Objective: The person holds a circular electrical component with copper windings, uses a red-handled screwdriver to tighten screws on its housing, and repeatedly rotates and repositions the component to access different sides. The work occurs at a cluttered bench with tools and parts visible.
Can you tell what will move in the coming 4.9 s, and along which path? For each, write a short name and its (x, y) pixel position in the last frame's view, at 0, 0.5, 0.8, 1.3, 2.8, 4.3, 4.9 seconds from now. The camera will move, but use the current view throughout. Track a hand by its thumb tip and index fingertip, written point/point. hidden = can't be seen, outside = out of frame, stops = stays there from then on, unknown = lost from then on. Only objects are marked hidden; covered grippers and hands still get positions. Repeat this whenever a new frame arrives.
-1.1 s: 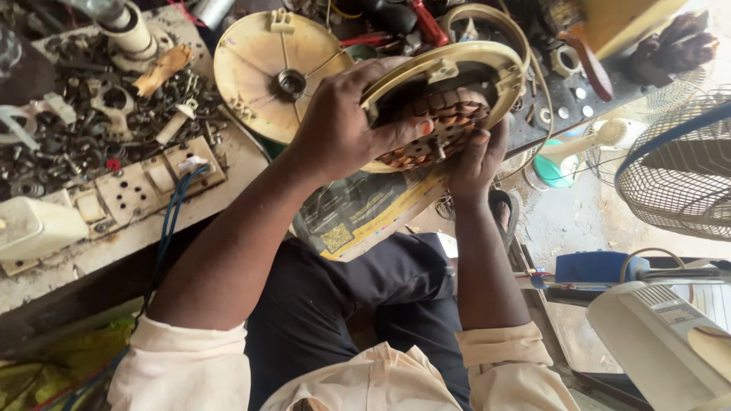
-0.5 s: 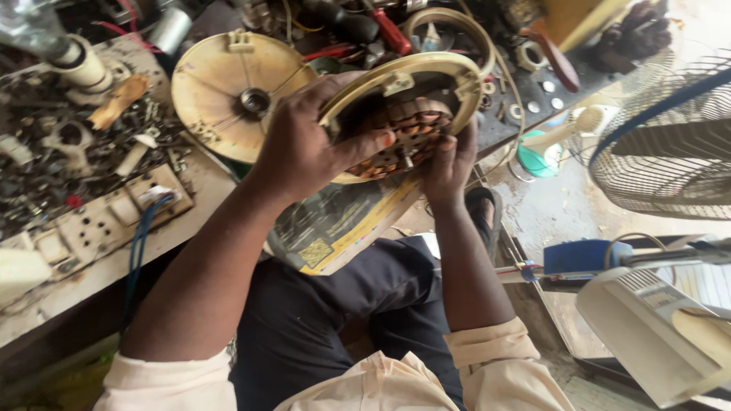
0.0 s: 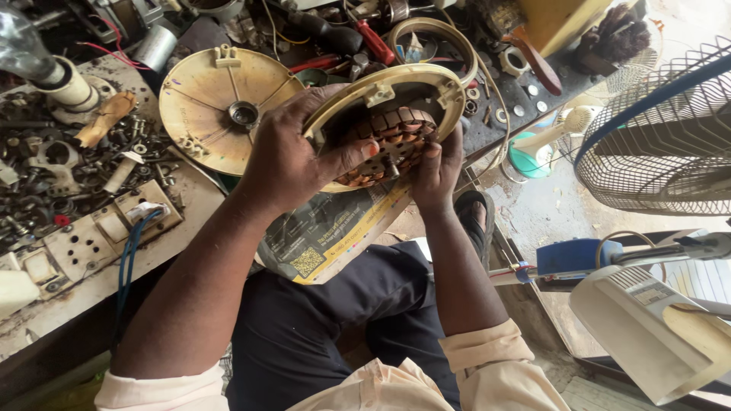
fan motor housing with copper windings: (384, 130) (384, 132) (384, 126) (354, 120) (354, 114) (314, 95) (311, 96)
left hand: (371, 149)/(354, 95) (370, 153)/(351, 97) (367, 150)/(346, 92) (339, 143)/(336, 67) (336, 133)/(346, 76) (274, 78)/(221, 42) (269, 89)/(215, 50)
right hand: (434, 150)/(430, 110) (431, 151)/(427, 113) (432, 147)/(429, 110) (365, 176)/(435, 93) (364, 185)/(422, 117) (353, 94)/(374, 78) (346, 103)/(372, 87)

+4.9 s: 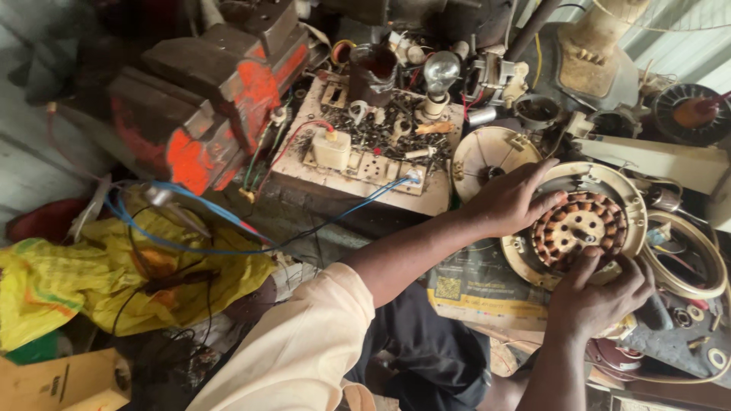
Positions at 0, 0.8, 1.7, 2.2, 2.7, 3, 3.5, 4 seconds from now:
fan motor housing with copper windings: (576, 225) (586, 238) (584, 231) (589, 234) (589, 244) (588, 244) (588, 242) (576, 243)
left hand: (562, 198)/(554, 157) (572, 219)/(562, 165) (575, 217)/(559, 162) (579, 221)/(563, 165) (576, 230)/(563, 177) (574, 229)/(561, 177) (572, 229)/(559, 176) (567, 228)/(554, 180)
right hand: (592, 251)/(619, 261) (594, 263)/(618, 273) (592, 263)/(618, 271) (600, 268)/(623, 274) (597, 274)/(620, 278) (595, 274)/(617, 277) (595, 273)/(617, 277) (585, 284)/(610, 285)

